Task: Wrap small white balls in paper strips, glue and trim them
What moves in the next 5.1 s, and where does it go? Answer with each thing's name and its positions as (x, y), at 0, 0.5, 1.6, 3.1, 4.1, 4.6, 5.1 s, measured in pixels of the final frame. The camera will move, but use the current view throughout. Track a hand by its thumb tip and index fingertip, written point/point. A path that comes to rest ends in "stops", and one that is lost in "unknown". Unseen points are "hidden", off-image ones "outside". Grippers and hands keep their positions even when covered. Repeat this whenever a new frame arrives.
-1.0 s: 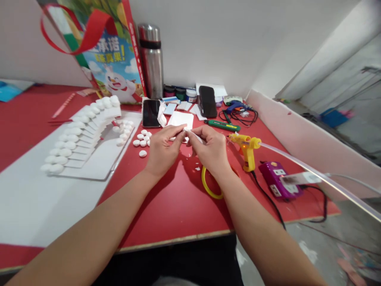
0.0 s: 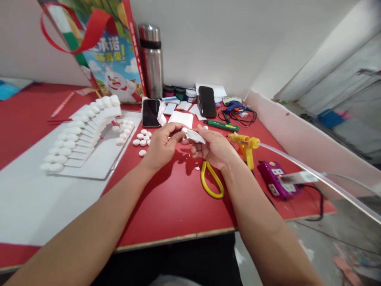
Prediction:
right hand: (197, 124)/(187, 132) (188, 133)/(184, 133) (190, 135)/(185, 138) (191, 134)/(190, 137) (189, 133)/(185, 130) (188, 133)/(186, 137) (188, 136)/(186, 142)

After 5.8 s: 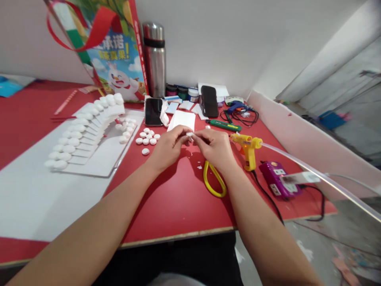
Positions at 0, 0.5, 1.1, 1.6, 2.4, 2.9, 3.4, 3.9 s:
left hand: (191, 135)/(195, 135) (189, 133)/(190, 133) (192, 135)/(196, 133) (197, 137)/(198, 132) (191, 136)/(191, 136) (186, 141)/(189, 138) (190, 140)/(192, 139) (193, 140)/(193, 140)
right hand: (193, 136)/(190, 141) (191, 137)/(188, 140) (194, 136)/(191, 139) (196, 136)/(192, 139) (200, 126)/(195, 132) (197, 129)/(195, 130) (193, 139)/(190, 135) (194, 139)/(194, 138)

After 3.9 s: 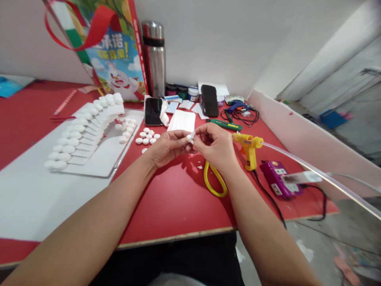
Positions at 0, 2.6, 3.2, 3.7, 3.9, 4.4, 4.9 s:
small white ball wrapped in a paper strip: (190, 138) (186, 134) (183, 132) (187, 132) (189, 134) (192, 137) (194, 140)
yellow hot glue gun: (249, 145) (249, 145) (249, 143) (256, 141) (264, 140) (243, 149) (236, 148)
left hand: (193, 140)/(193, 139) (187, 137)/(189, 136) (183, 136)/(188, 133) (187, 137)/(189, 132) (188, 137)/(190, 133) (191, 139)/(192, 136) (194, 141)/(195, 138)

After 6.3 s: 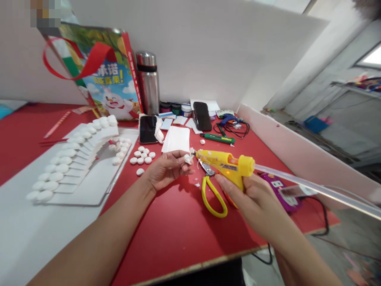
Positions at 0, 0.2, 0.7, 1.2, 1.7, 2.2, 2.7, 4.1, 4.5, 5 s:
yellow hot glue gun: (229, 165) (229, 165) (241, 161) (239, 170) (229, 173) (226, 174) (228, 175) (238, 159) (236, 161) (234, 163)
left hand: (188, 160)/(189, 156) (188, 160)/(189, 156) (188, 160)/(190, 154) (192, 159)/(192, 157) (196, 163)/(196, 159) (197, 163)/(198, 160) (197, 163)/(197, 161) (194, 160)/(193, 158) (192, 158)/(192, 157) (190, 156)/(190, 153)
right hand: (217, 176)/(235, 197) (218, 176)/(239, 197) (224, 168)/(229, 186) (223, 179)/(221, 190) (217, 182)/(216, 189) (215, 184)/(218, 196) (216, 182)/(221, 196) (228, 163)/(237, 173) (227, 169)/(240, 177) (227, 177)/(221, 167)

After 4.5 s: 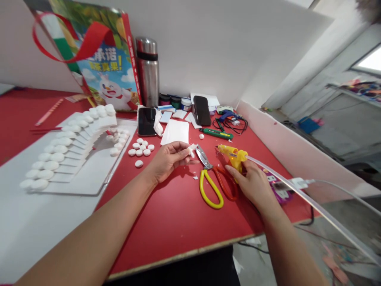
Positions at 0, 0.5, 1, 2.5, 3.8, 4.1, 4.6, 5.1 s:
left hand: (193, 151)/(191, 150) (190, 149)/(190, 146) (188, 145)/(189, 144) (189, 149)/(178, 125) (190, 151)/(178, 126) (190, 151)/(179, 125) (191, 150)/(179, 122) (193, 151)/(180, 122)
right hand: (225, 164)/(237, 171) (226, 169)/(221, 160) (194, 147)/(189, 141) (195, 147)/(191, 152) (190, 156)/(185, 156) (190, 156)/(184, 152) (193, 147)/(189, 147) (192, 149)/(193, 150)

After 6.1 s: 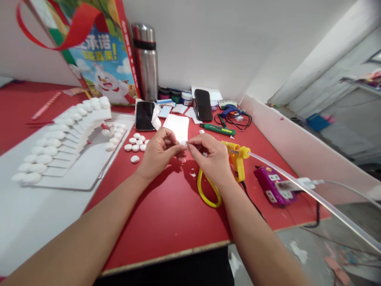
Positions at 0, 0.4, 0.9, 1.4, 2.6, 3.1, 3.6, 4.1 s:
small white ball wrapped in a paper strip: (183, 144) (182, 144) (183, 144) (184, 145) (184, 161) (179, 156) (183, 160) (181, 159)
left hand: (188, 146)/(175, 142) (188, 145)/(173, 141) (188, 144)/(175, 140) (188, 147)/(176, 137) (183, 161)/(202, 145) (178, 155)/(196, 145) (181, 159)/(200, 145) (178, 158)/(200, 144)
right hand: (190, 145)/(187, 148) (190, 147)/(184, 147) (190, 148)/(183, 149) (190, 145)/(185, 145) (197, 134)/(196, 145) (191, 144)/(190, 139) (195, 138)/(193, 140) (200, 134)/(200, 136)

